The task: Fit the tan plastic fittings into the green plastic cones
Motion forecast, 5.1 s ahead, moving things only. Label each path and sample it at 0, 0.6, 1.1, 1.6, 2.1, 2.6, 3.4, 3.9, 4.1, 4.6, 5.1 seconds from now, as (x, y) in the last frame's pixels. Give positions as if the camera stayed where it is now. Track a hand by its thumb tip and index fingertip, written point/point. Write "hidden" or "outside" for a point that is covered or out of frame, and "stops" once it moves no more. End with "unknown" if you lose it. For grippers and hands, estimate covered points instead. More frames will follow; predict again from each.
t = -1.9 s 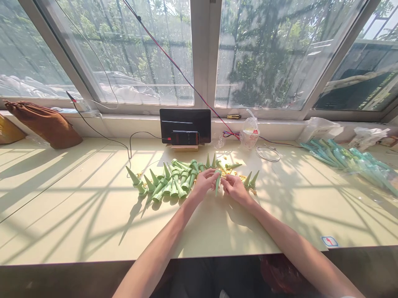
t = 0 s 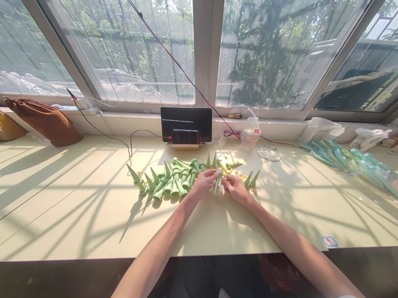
green plastic cone: (217, 184) (218, 180) (220, 180) (221, 181) (224, 182) (225, 181) (224, 181) (224, 181) (223, 181) (214, 175) (214, 174)
left hand: (222, 172)/(222, 173) (223, 173)/(222, 171) (223, 171)/(223, 169) (224, 173)/(225, 169) (225, 174)/(226, 172) (226, 175)/(226, 173) (225, 175)/(227, 173) (226, 175)/(227, 173) (225, 175)/(226, 172) (215, 165)/(211, 163) (214, 163)/(212, 165)
right hand: (221, 179)/(225, 186) (220, 177)/(226, 186) (223, 175)/(224, 182) (219, 181)/(224, 183) (221, 180)/(227, 183) (223, 182)/(228, 182) (222, 183)/(227, 183) (222, 183)/(227, 183) (221, 182)/(227, 182) (221, 182)/(219, 179) (219, 187)/(215, 187)

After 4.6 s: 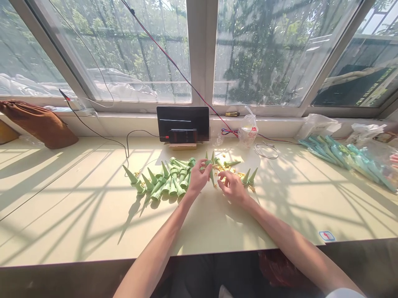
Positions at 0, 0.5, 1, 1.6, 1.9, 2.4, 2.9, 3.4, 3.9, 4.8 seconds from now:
green plastic cone: (211, 174) (212, 173) (212, 186) (212, 194) stops
left hand: (213, 163)/(210, 162) (213, 162)/(210, 164) (215, 175)/(213, 178) (214, 172)/(214, 171) (224, 183)/(224, 179) (221, 176)/(222, 179) (219, 171)/(221, 175) (220, 170)/(220, 176) stops
right hand: (219, 181)/(218, 178) (218, 185)/(214, 186) (223, 181)/(221, 181) (224, 174)/(221, 172) (225, 172)/(223, 172) (224, 172)/(224, 173) (223, 172)/(222, 171) (223, 173)/(223, 173) (223, 173)/(222, 173) (223, 173)/(222, 176)

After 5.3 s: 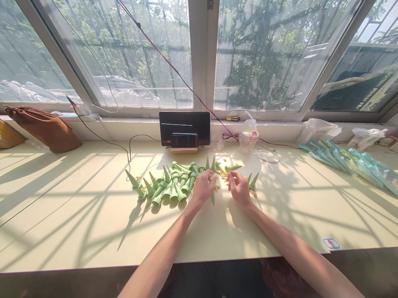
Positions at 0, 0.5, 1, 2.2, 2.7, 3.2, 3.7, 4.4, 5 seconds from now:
green plastic cone: (213, 197) (213, 194) (214, 188) (215, 182) (215, 179) (215, 178) (215, 175) (217, 172) (217, 172)
left hand: (215, 176)/(215, 175) (215, 183)/(214, 182) (218, 181)/(218, 180) (221, 173)/(217, 171) (220, 172)/(216, 170) (220, 172)/(216, 170) (220, 173)/(218, 169) stops

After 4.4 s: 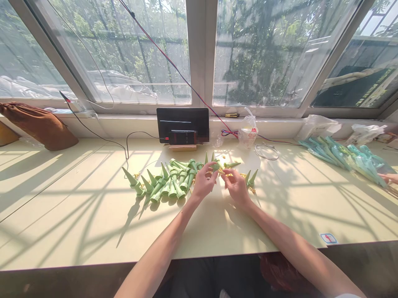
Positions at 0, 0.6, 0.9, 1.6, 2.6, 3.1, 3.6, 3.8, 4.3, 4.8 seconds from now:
right hand: (222, 175)/(222, 173) (223, 174)/(223, 173) (223, 174)/(223, 174) (226, 171)/(226, 182) (227, 171)/(226, 182) (229, 170)/(229, 186) (232, 170)/(225, 181) (226, 172)/(226, 169) (224, 173)/(224, 176) (227, 171)/(226, 183)

